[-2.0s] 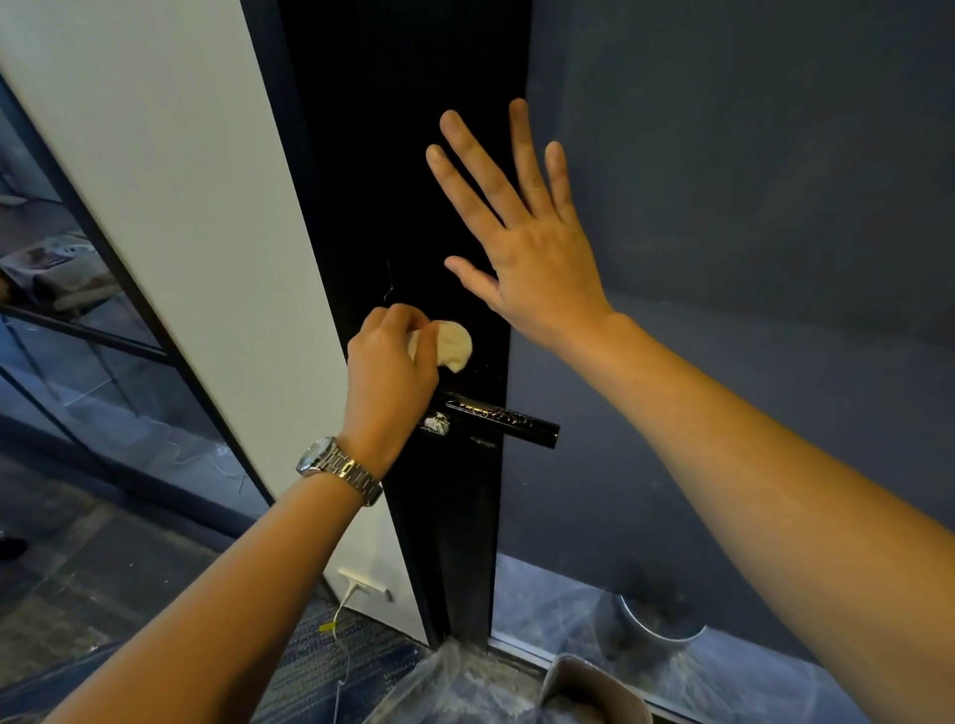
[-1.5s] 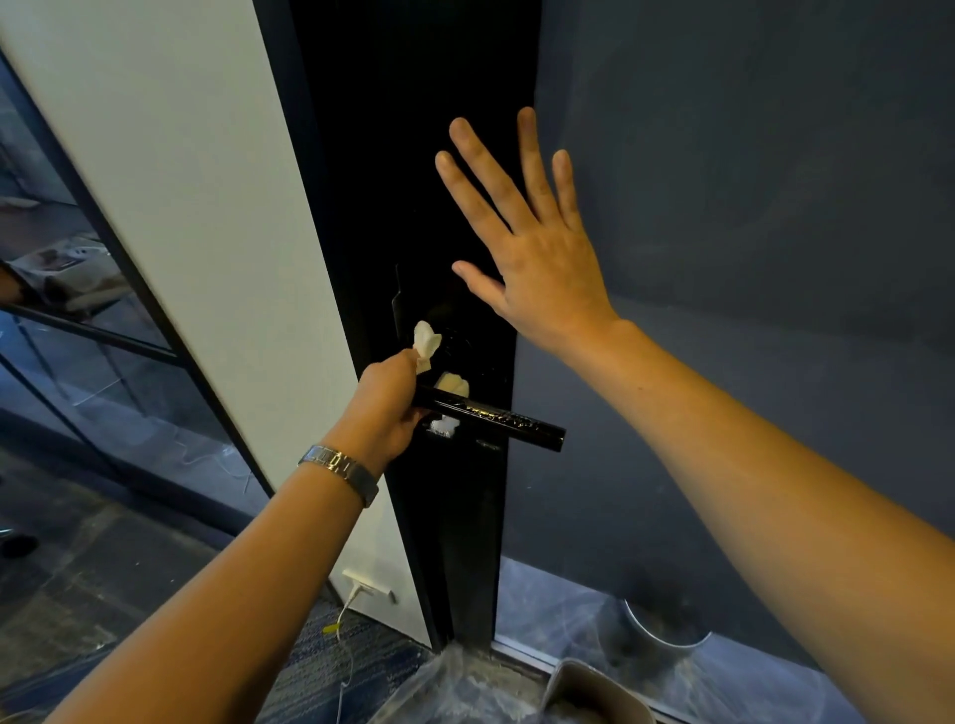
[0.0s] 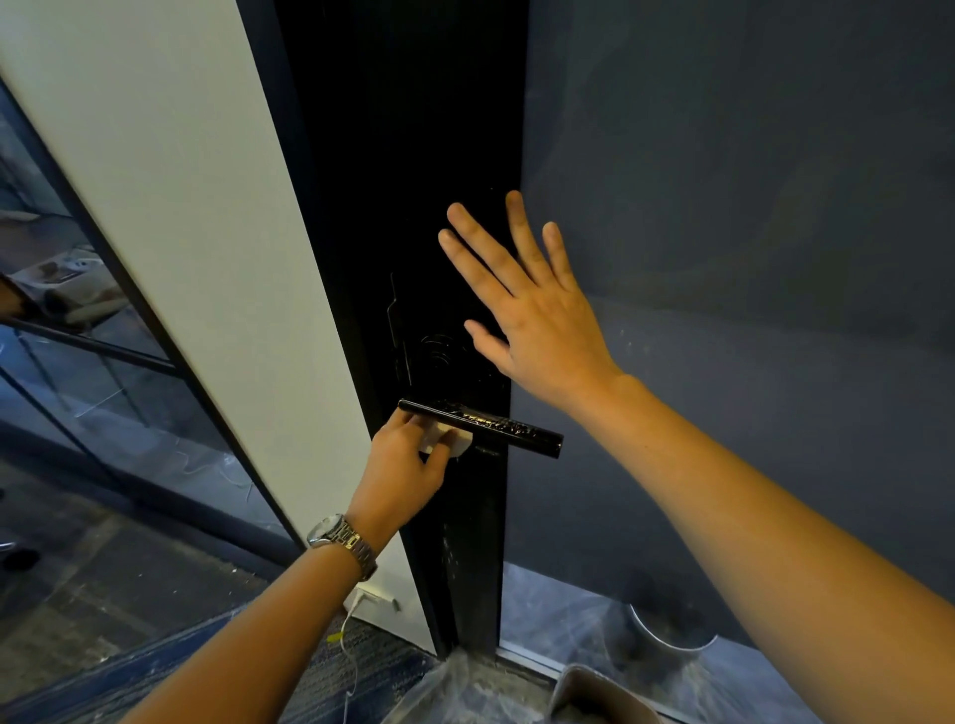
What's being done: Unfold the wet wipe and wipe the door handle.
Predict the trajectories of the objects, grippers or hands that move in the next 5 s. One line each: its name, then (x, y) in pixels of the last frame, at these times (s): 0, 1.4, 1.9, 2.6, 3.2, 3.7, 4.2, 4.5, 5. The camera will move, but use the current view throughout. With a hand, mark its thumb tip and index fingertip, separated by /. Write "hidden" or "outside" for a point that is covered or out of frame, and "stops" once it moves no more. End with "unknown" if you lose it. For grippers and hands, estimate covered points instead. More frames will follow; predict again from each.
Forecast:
white wet wipe: (446, 439) (448, 439) (437, 430) (450, 434) (445, 450) (437, 441) (448, 430) (447, 423) (440, 413)
left hand: (440, 432)/(443, 415) (454, 442)/(462, 435) (447, 435)/(452, 431) (467, 426)/(456, 388) (458, 454)/(462, 435) (421, 419)/(435, 401) (440, 431)/(442, 417) (475, 458)/(482, 442) (462, 477)/(471, 458)
right hand: (473, 318)/(454, 229) (463, 385)/(494, 439) (470, 384)/(503, 442) stops

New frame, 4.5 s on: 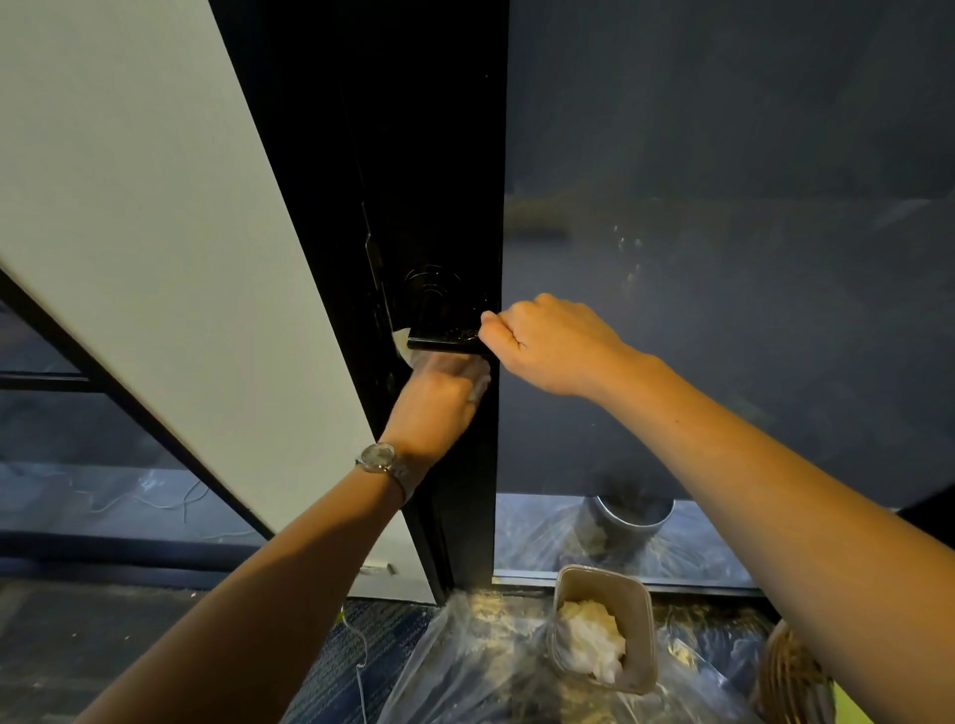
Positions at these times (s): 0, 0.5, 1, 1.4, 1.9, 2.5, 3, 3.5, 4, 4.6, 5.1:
white wet wipe: (440, 363) (428, 356) (438, 363) (427, 351) (435, 360) (432, 358) (458, 385) (446, 373) (459, 376) (462, 408) (442, 401)
left hand: (477, 390)/(480, 374) (465, 414)/(469, 394) (456, 412)/(467, 377) (451, 411)/(463, 377) (449, 408)/(457, 370) (453, 396)/(465, 361) (457, 392)/(458, 350) (439, 357)/(416, 350) (459, 399)/(458, 360) (433, 386)/(439, 375) (428, 350)/(439, 367)

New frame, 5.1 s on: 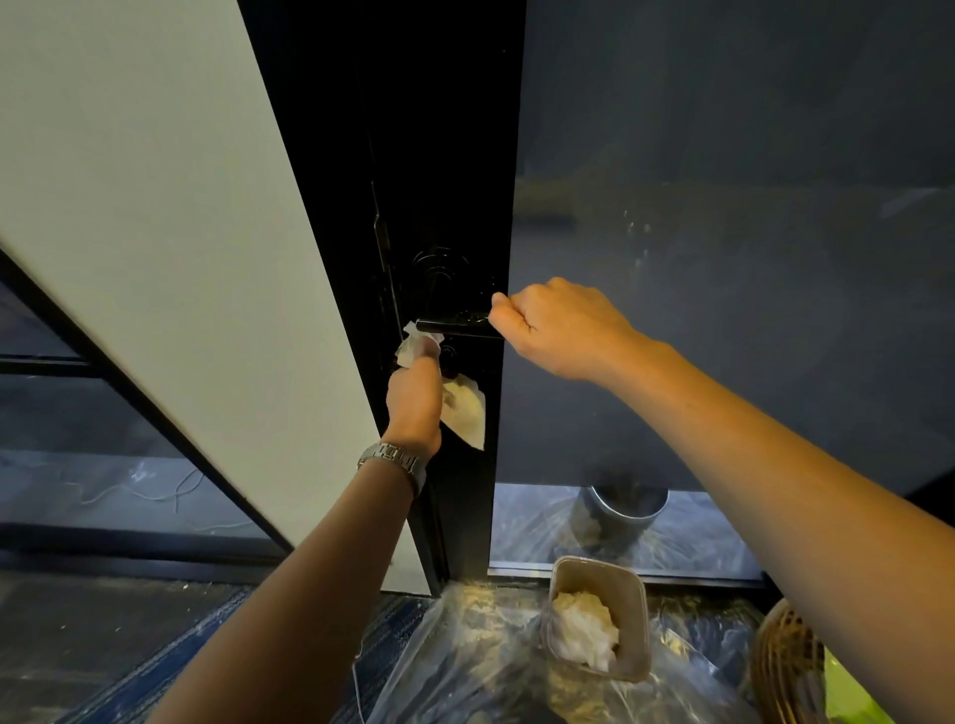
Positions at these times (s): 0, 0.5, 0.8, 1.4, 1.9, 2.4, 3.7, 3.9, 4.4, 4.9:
white wet wipe: (446, 387) (449, 358) (453, 363) (434, 362) (459, 357) (452, 349) (468, 375) (476, 376) (476, 372) (458, 385)
left hand: (434, 335)/(444, 353) (461, 340)/(425, 335) (453, 342)/(422, 343) (419, 341)/(419, 370) (452, 342)/(443, 336) (438, 347)/(446, 331) (462, 421)/(458, 389) (446, 411)/(453, 380) (460, 384)/(454, 354) (437, 363)/(447, 356)

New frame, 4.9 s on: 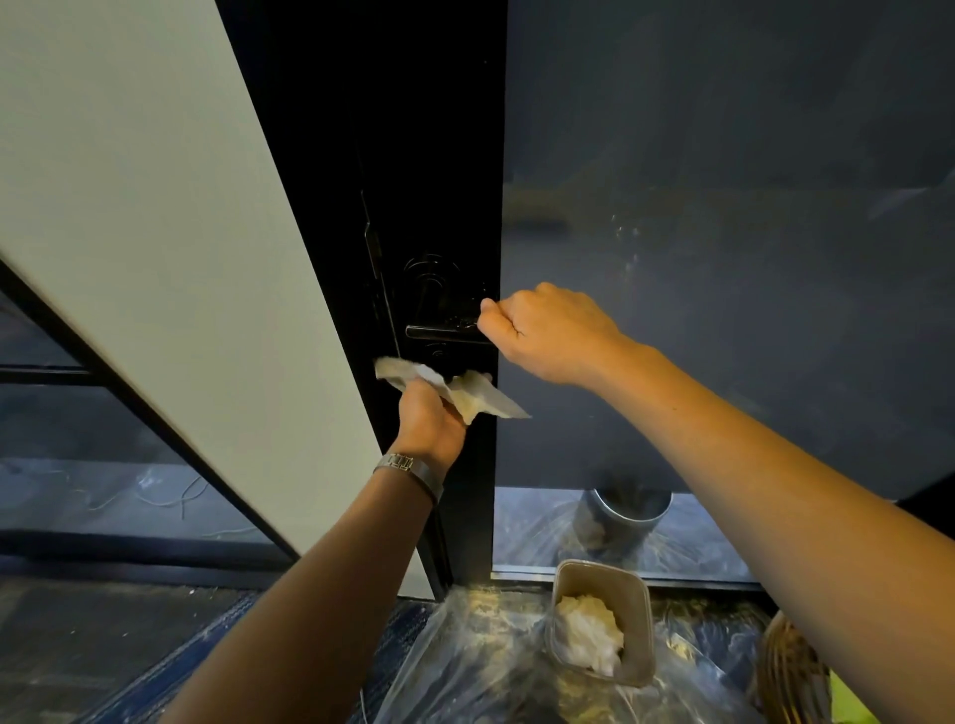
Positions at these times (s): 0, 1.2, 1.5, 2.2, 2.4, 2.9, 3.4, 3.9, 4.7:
white wet wipe: (454, 390) (459, 369) (463, 363) (460, 384) (424, 373) (458, 374) (435, 365) (431, 376) (440, 341)
left hand: (432, 368)/(443, 361) (442, 357)/(435, 341) (438, 354)/(444, 338) (440, 387)/(432, 366) (407, 361)/(414, 364) (448, 383)/(448, 358) (413, 357)/(413, 366) (426, 369)/(425, 364) (408, 307)/(428, 294)

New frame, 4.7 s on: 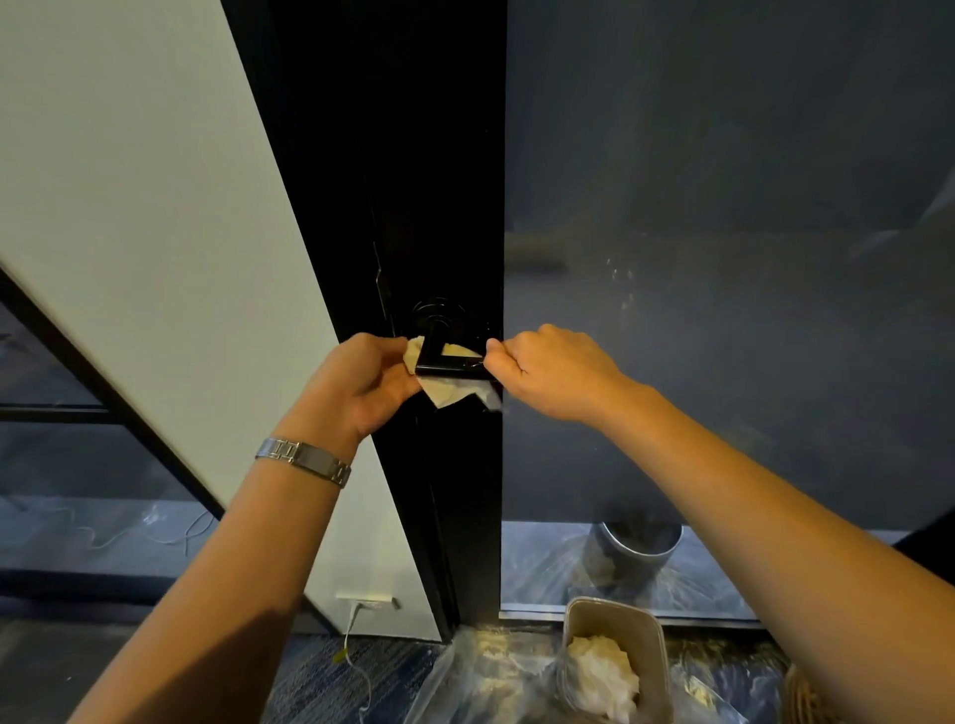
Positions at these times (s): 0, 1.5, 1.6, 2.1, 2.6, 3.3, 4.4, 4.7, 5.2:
white wet wipe: (446, 379) (417, 304) (413, 306) (426, 294) (478, 309) (429, 403) (489, 384) (482, 362) (484, 418)
left hand: (415, 348)/(435, 335) (403, 294)/(410, 289) (394, 296)/(403, 294) (417, 288)/(424, 279) (471, 302)/(480, 298) (407, 374)/(414, 362) (467, 372)/(467, 370) (466, 368)/(464, 370) (490, 430)/(483, 400)
right hand: (487, 333)/(529, 382) (484, 334)/(530, 382) (484, 335)/(530, 381) (486, 336)/(534, 378) (520, 341)/(549, 379) stops

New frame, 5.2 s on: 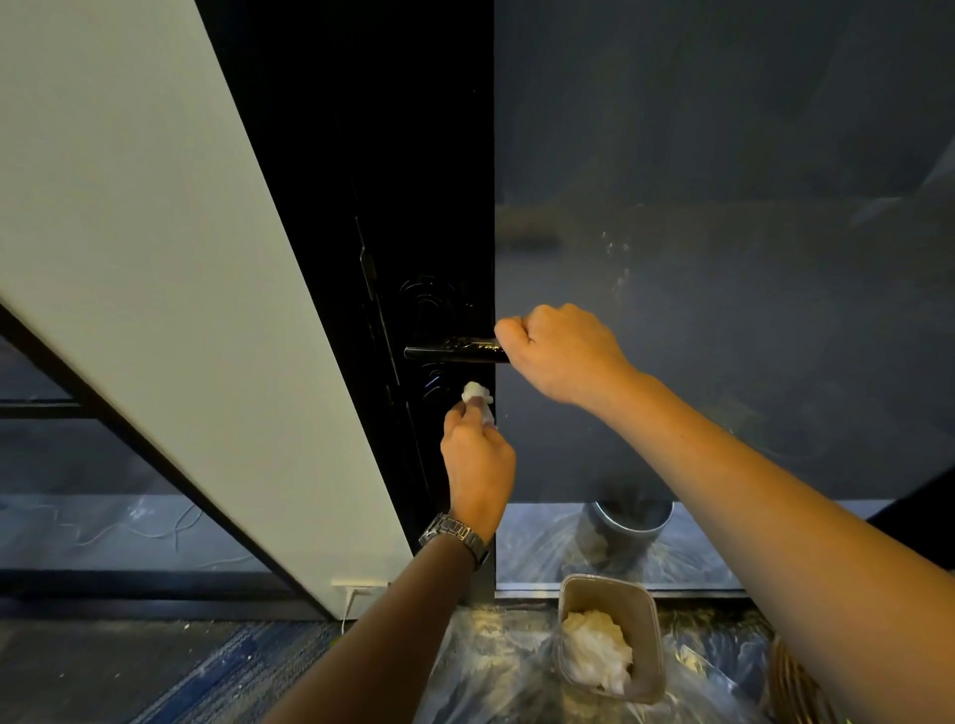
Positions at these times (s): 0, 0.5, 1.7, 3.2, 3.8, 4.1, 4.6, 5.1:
white wet wipe: (477, 400) (453, 418) (439, 365) (456, 369) (451, 370) (414, 373) (434, 367) (436, 366)
left hand: (484, 413)/(476, 382) (433, 413)/(445, 397) (455, 379)/(443, 349) (452, 373)/(449, 353) (462, 368)/(447, 348) (412, 382)/(417, 363) (431, 375)/(437, 361) (432, 370)/(431, 356)

